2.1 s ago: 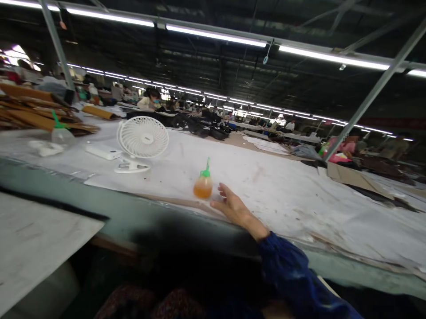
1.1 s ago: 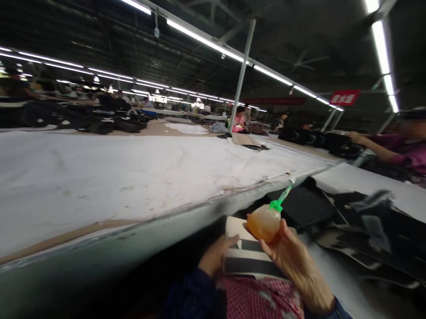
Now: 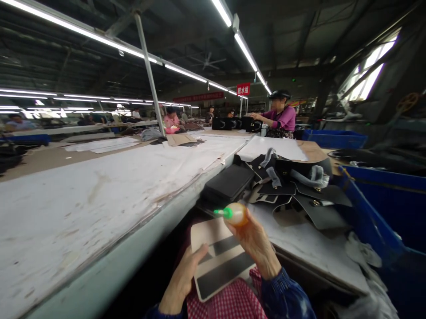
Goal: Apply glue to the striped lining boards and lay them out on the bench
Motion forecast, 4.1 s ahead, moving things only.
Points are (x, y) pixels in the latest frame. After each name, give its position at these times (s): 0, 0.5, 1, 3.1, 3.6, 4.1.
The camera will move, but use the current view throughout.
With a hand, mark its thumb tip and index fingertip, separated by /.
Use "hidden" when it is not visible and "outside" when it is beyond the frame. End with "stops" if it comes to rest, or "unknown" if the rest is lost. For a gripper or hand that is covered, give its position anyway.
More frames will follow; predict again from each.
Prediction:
amber glue bottle with green nozzle: (235, 214) (238, 212) (245, 214) (211, 247) (238, 214) hidden
beige lining board with black stripes: (221, 257) (225, 257) (222, 244) (210, 232) (202, 237) (205, 231)
left hand: (210, 241)/(208, 242) (209, 244)/(208, 241) (200, 236)/(202, 231) (186, 240)/(192, 228) (179, 244)/(184, 237) (179, 241)/(186, 231)
right hand: (246, 207)/(236, 204) (246, 206)/(237, 204) (241, 226)/(255, 188) (197, 268)/(224, 226) (225, 220)/(254, 198) unknown

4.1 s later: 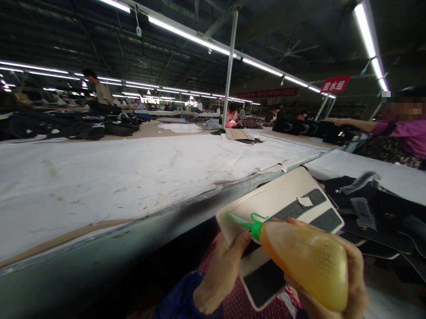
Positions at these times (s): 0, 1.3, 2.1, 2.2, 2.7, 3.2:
amber glue bottle with green nozzle: hidden (326, 241) (346, 240) (353, 231) (377, 224) (395, 230)
beige lining board with black stripes: (280, 232) (275, 233) (267, 235) (267, 234) (263, 234) (264, 237)
left hand: (252, 228)/(253, 221) (241, 223)/(236, 213) (235, 227)/(230, 220) (235, 228)/(230, 219) (229, 228)/(222, 220) (230, 229)/(223, 221)

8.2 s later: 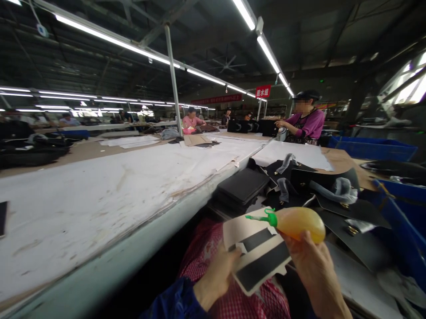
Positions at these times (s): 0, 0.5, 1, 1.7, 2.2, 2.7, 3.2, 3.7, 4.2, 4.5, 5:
amber glue bottle with green nozzle: (298, 224) (286, 238) (287, 238) (283, 236) (280, 235) (278, 227) (291, 218) (287, 218) (287, 226) (301, 210) (306, 215)
beige lining board with black stripes: (257, 250) (273, 244) (268, 236) (262, 226) (254, 227) (250, 229) (240, 236) (239, 238) (238, 240) stops
left hand: (247, 247)/(243, 239) (250, 240)/(249, 229) (247, 234)/(246, 224) (235, 229)/(236, 222) (230, 229)/(234, 223) (228, 231)/(230, 222) (216, 236)/(213, 227) unknown
right hand: (299, 227)/(294, 216) (265, 259)/(295, 213) (266, 257)/(303, 217) unknown

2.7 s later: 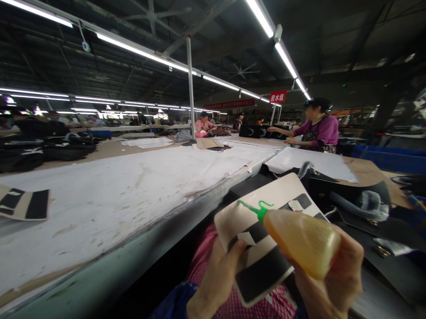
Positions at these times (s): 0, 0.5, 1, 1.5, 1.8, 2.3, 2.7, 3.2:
amber glue bottle with green nozzle: (301, 238) (315, 230) (310, 229) (311, 238) (325, 223) (331, 229) (337, 220) (349, 225)
beige lining board with black stripes: (268, 237) (256, 244) (255, 246) (254, 248) (252, 247) (250, 249) stops
left hand: (245, 237)/(246, 229) (232, 241)/(228, 232) unknown
right hand: (279, 248)/(320, 227) (293, 234)/(338, 221) (291, 233)/(331, 218) (288, 247)/(332, 229) (299, 224)/(345, 215) (305, 231)/(353, 222) (308, 215)/(362, 213) (318, 220)/(376, 220)

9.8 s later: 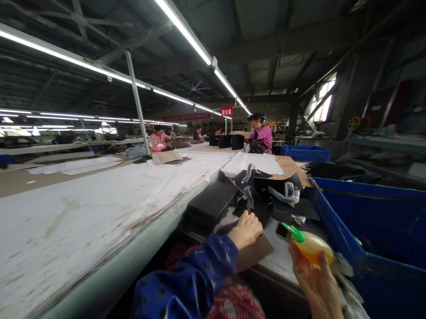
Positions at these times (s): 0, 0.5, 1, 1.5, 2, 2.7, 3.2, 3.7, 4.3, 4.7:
amber glue bottle with green nozzle: (312, 247) (307, 242) (261, 234) (254, 251) (248, 255) (239, 262) hidden hidden (246, 257) (252, 239)
beige lining board with black stripes: (252, 248) (240, 249) (244, 252) (250, 257) (235, 261) (239, 249) (243, 252) (231, 249) (223, 259) (218, 264)
left hand: (254, 235)/(258, 231) (211, 239)/(211, 231) unknown
right hand: (322, 248)/(308, 236) (316, 246)/(301, 230) (268, 235)/(259, 227) (244, 263)/(260, 230) unknown

